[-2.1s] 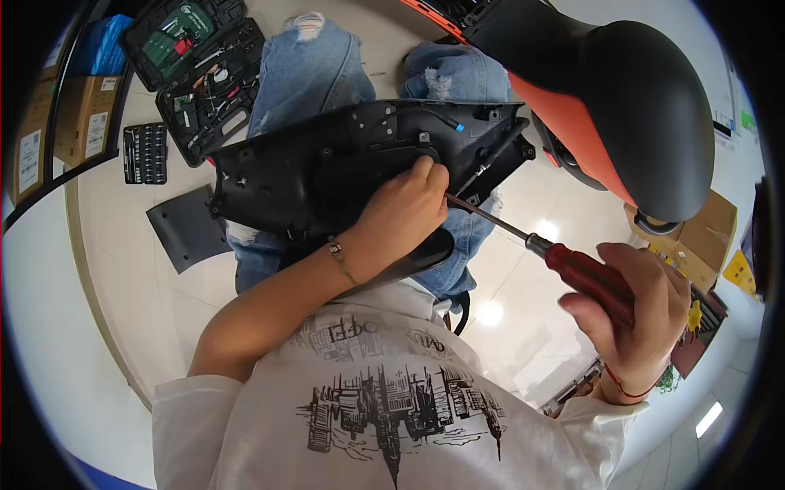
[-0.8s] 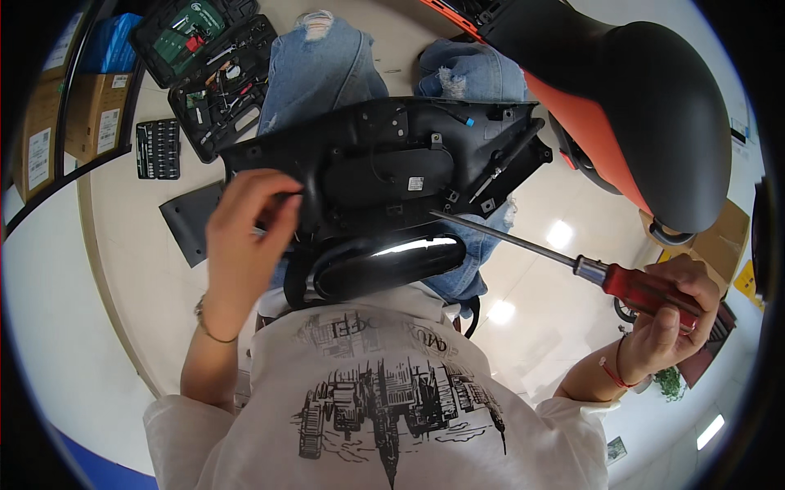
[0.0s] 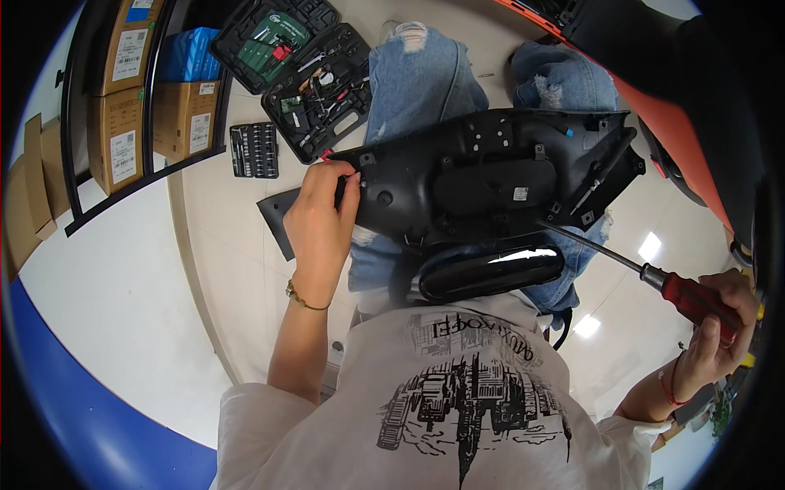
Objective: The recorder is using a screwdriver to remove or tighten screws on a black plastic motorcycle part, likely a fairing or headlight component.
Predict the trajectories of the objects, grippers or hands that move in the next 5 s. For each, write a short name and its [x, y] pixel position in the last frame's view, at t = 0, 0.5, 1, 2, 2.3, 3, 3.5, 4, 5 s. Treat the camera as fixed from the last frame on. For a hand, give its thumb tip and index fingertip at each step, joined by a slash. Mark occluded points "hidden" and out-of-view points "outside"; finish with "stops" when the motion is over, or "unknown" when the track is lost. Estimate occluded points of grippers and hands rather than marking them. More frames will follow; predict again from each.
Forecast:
red-handled screwdriver: [667, 284] [674, 315] [602, 328] [593, 309] [595, 309] [576, 305] [578, 300] [560, 302] [570, 301]
left hand: [352, 179]/[346, 174] [336, 182]/[332, 174] [392, 199]/[391, 192] [397, 203]/[397, 197] [398, 203]/[398, 197] [408, 204]/[406, 200] [411, 204]/[410, 200] [412, 204]/[411, 200] [421, 206]/[418, 200]
right hand: [703, 326]/[723, 287] [684, 408]/[735, 354] [587, 409]/[652, 376] [580, 382]/[642, 356] [583, 381]/[641, 352] [592, 345]/[609, 345] [582, 355]/[622, 327] [567, 341]/[598, 319] [560, 358]/[601, 316]

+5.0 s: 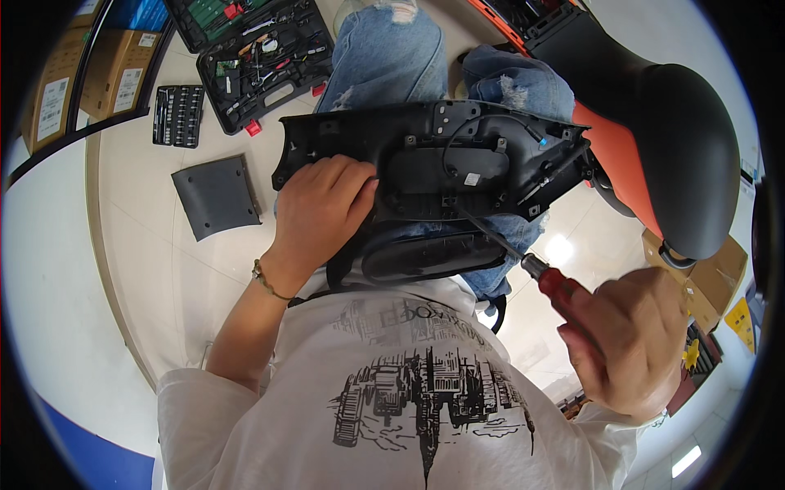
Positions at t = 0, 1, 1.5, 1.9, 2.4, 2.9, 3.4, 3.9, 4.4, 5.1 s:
red-handled screwdriver: [551, 281] [552, 280] [556, 280] [553, 283] [558, 285] [558, 283] [564, 279] [565, 277] [567, 279] [569, 283]
left hand: [367, 183]/[367, 175] [368, 181]/[368, 176] [367, 182]/[367, 177] [367, 182]/[367, 178] [368, 181]/[368, 177] [366, 182]/[367, 179] [391, 194]/[392, 188] [426, 210]/[435, 196] [432, 209]/[440, 199] [434, 212]/[444, 205]
right hand: [540, 335]/[585, 292] [566, 338]/[596, 300] [553, 346]/[594, 288] [551, 345]/[592, 300] [563, 319]/[584, 307] [560, 348]/[604, 299] [566, 325]/[596, 307] [551, 365]/[609, 293] [567, 333]/[607, 295] [563, 331]/[603, 300]

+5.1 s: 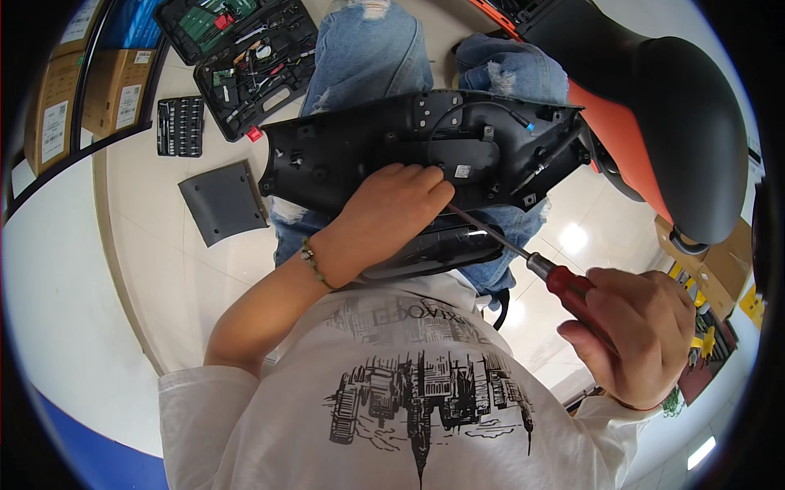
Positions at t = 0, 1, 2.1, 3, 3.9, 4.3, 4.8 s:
red-handled screwdriver: [558, 278] [600, 281] [546, 281] [477, 296] [377, 343] [362, 337] [366, 337]
left hand: [426, 206]/[436, 199] [414, 205]/[421, 195] [277, 159]/[279, 147] [330, 228]/[334, 217] [353, 401]/[362, 419] [400, 452]/[360, 458] [400, 445]/[371, 450]
right hand: [554, 330]/[595, 297] [606, 316]/[648, 291] [537, 350]/[604, 308] [475, 360]/[533, 343] [381, 395]/[356, 388] [360, 373]/[343, 376] [368, 368]/[360, 370]

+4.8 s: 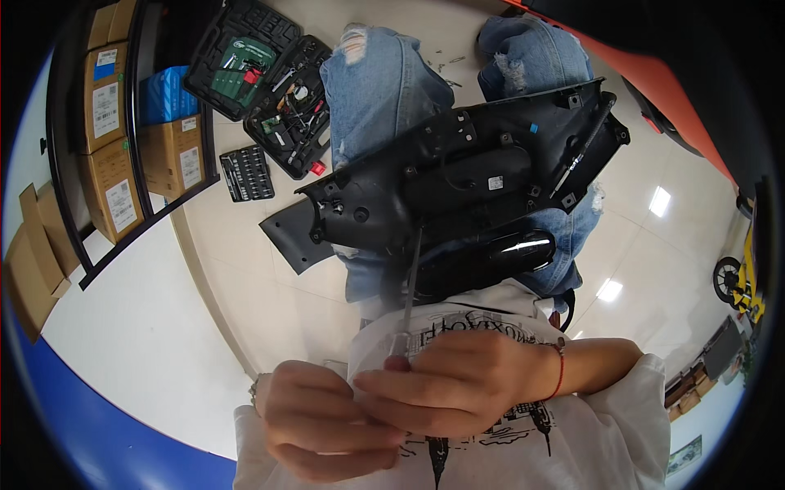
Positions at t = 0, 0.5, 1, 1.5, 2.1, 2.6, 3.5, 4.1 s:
red-handled screwdriver: [396, 363] [390, 366] [380, 369] [390, 359] [367, 362] [356, 363] [368, 366] [403, 380]
left hand: [423, 453]/[387, 455] [411, 449]/[408, 456] [413, 457]/[373, 453] [411, 446]/[387, 461] [401, 450]/[364, 448] [378, 454]/[332, 431] [386, 466]/[350, 451] [390, 235]/[390, 221]
right hand: [398, 388]/[384, 391] [401, 398]/[383, 393] [406, 397]/[381, 389] [402, 396]/[382, 387] [392, 391]/[362, 383] [385, 387]/[356, 378] [386, 378]/[357, 366] [397, 401]/[382, 394]

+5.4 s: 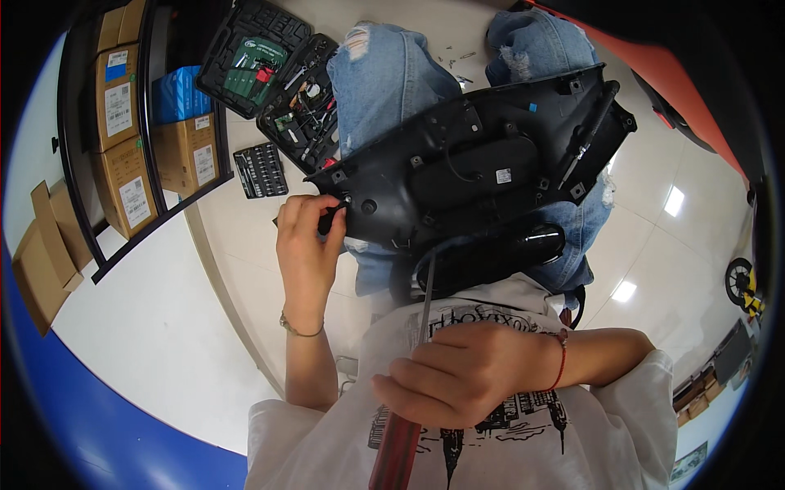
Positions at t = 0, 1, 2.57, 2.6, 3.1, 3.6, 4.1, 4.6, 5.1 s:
red-handled screwdriver: [413, 367] [431, 372] [603, 144] [602, 146] [598, 144] [586, 154] [601, 155] [626, 192] [631, 181]
black plastic fairing panel: [464, 162] [464, 162] [460, 159] [461, 161] [463, 160] [464, 143] [472, 133] [485, 136] [467, 143]
oval black display unit with cable: [475, 171] [492, 172] [486, 176] [487, 178] [495, 184] [495, 180] [425, 180] [335, 189] [434, 224]
left hand: [339, 215]/[333, 204] [458, 180]/[452, 158] [469, 186]/[454, 182] [468, 185]/[454, 180] [468, 191]/[457, 184] [450, 186]/[444, 183] [349, 170]/[379, 150] [331, 167]/[375, 146] [416, 183]/[456, 182]
right hand: [412, 390]/[394, 375] [429, 385]/[420, 370] [586, 158]/[583, 128] [585, 158]/[583, 127] [583, 161]/[581, 126] [573, 163]/[577, 128] [578, 154]/[589, 124] [604, 188]/[608, 159] [591, 189]/[578, 154]

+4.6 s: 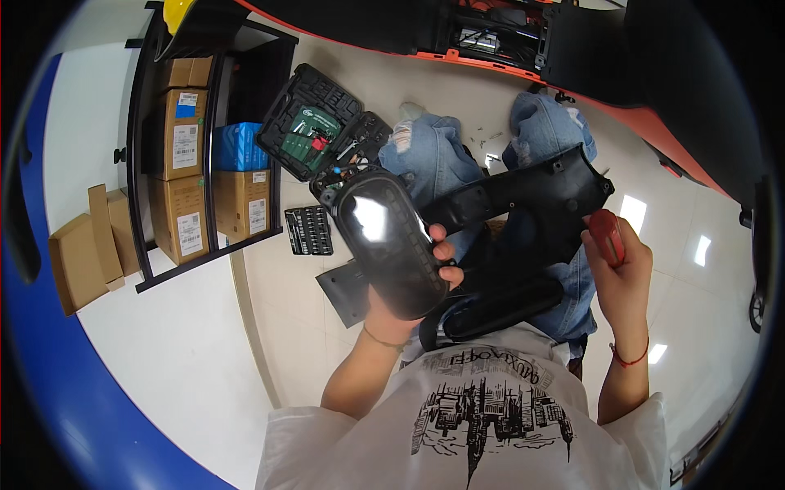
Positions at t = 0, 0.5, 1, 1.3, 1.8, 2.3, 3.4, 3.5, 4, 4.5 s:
red-handled screwdriver: [610, 245] [602, 234] [577, 241] [593, 229] [591, 232] [590, 234] [554, 221] [554, 224] [547, 224] [546, 244]
black plastic fairing panel: [503, 211] [485, 219] stops
oval black display unit with cable: [390, 243] [461, 261] [498, 286] [512, 274] [515, 277] [502, 283] [491, 258] stops
left hand: [382, 232]/[415, 218] [442, 247]/[472, 247] [482, 281]/[464, 247] [430, 275]/[438, 250] [462, 312]/[455, 279] [458, 318]/[451, 285] [444, 277]/[449, 251] [443, 277]/[447, 250] [444, 276]/[444, 244] [458, 285]/[449, 272]
right hand: [591, 245]/[593, 220] [568, 244]/[562, 219] [549, 275]/[547, 230] [568, 254]/[563, 219] [565, 249]/[564, 219] [570, 249]/[571, 227] [547, 231]/[557, 219] [547, 232]/[556, 220] [549, 233]/[550, 217] [556, 257]/[545, 230]

